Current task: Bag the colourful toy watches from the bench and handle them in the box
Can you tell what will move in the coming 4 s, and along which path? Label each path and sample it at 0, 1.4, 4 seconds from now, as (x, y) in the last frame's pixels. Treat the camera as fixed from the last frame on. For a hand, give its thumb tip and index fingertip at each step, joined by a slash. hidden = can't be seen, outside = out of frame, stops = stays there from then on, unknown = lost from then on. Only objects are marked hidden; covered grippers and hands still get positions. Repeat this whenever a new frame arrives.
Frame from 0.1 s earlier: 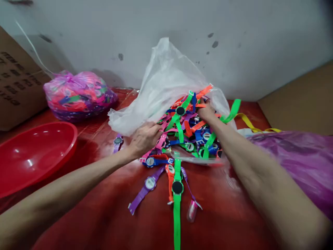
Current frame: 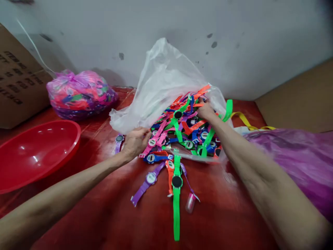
white plastic bag of toy watches: (172, 104) (162, 119) (170, 121)
bunch of colourful toy watches: (166, 172) (184, 115) hidden
left hand: (152, 132)/(151, 132) (181, 84)/(179, 87) unknown
right hand: (196, 108)/(198, 99) (204, 104)/(204, 92) (182, 167)/(182, 158)

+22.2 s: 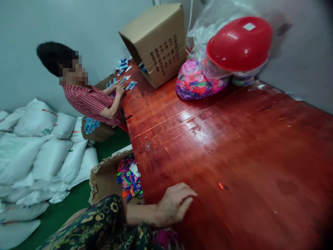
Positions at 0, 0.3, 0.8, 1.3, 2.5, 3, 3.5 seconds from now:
torn cardboard box of toy watches: (117, 179) (117, 179) (118, 176) (119, 175) (120, 167) stops
left hand: (192, 199)/(198, 195) (138, 172)/(140, 168) (131, 147)/(131, 144) (136, 145)/(134, 145) (126, 139)/(128, 139) (125, 135)/(126, 134) (113, 140)/(114, 140)

